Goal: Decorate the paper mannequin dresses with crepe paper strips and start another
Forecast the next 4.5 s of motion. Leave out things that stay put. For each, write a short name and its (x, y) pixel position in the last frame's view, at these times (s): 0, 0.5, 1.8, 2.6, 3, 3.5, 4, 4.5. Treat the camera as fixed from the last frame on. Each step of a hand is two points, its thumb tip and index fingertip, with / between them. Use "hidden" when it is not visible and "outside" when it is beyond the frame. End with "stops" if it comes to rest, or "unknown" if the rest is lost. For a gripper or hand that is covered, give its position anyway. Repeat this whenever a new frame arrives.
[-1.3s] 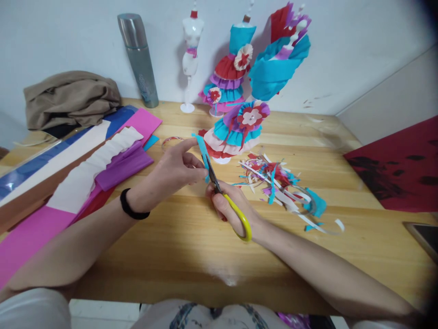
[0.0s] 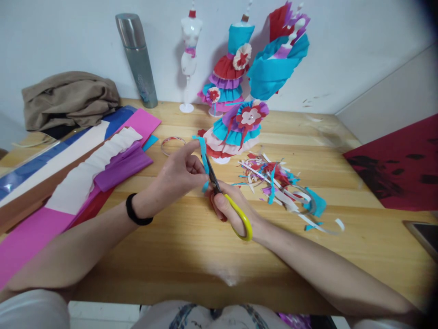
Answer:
left hand: (212, 178)/(208, 151) (211, 179)/(204, 160) (210, 175)/(209, 152) (211, 177)/(210, 152) (209, 171)/(209, 148) (207, 173)/(207, 144) (208, 175)/(206, 155) (210, 178)/(209, 152)

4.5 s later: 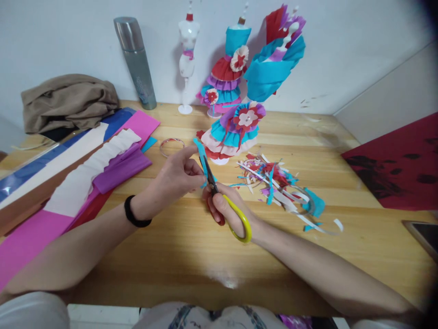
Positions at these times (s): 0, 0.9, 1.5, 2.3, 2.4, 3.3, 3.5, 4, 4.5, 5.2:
narrow turquoise crepe paper strip: (201, 154) (201, 155) (201, 156) (205, 170) (203, 169) (200, 153) (200, 154) (200, 153) (201, 156) (203, 167)
left hand: (208, 180)/(207, 154) (205, 182)/(210, 156) (208, 171)/(203, 149) (206, 172)/(201, 147) (205, 163)/(200, 154) (211, 167)/(211, 161) (211, 168)/(211, 158) (207, 170)/(202, 142) (207, 170)/(200, 139) (207, 171)/(198, 138)

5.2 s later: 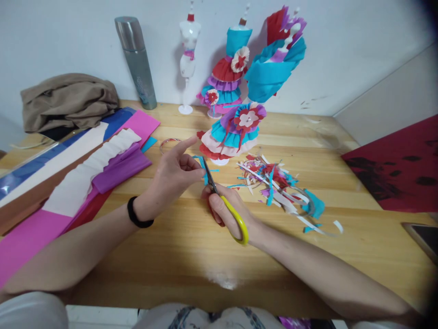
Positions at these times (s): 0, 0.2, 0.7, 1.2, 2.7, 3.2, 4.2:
left hand: (207, 172)/(199, 138) (206, 172)/(199, 138) (205, 171)/(201, 140) (206, 171)/(202, 141) (204, 156)/(200, 146) (206, 160)/(202, 147) (206, 172)/(205, 147)

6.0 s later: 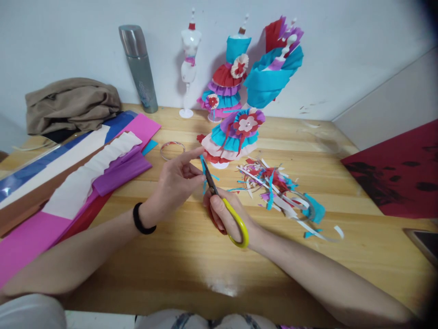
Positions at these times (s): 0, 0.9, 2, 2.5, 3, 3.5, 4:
left hand: (208, 177)/(207, 151) (206, 174)/(202, 146) (206, 165)/(199, 144) (203, 163)/(197, 144) (203, 162)/(196, 149) (208, 173)/(203, 155) (210, 171)/(203, 155)

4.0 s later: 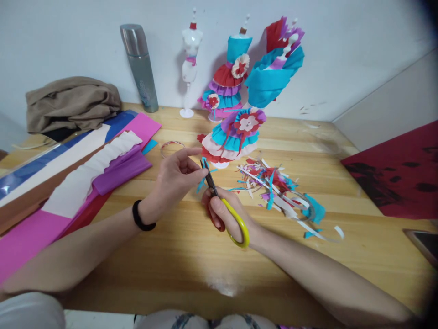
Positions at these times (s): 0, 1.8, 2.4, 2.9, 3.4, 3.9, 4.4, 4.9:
left hand: (211, 170)/(203, 154) (207, 164)/(206, 157) (207, 164)/(205, 155) (208, 172)/(203, 153) (208, 173)/(204, 153) (205, 154)/(204, 167) (204, 159)/(193, 169) (205, 157)/(194, 166)

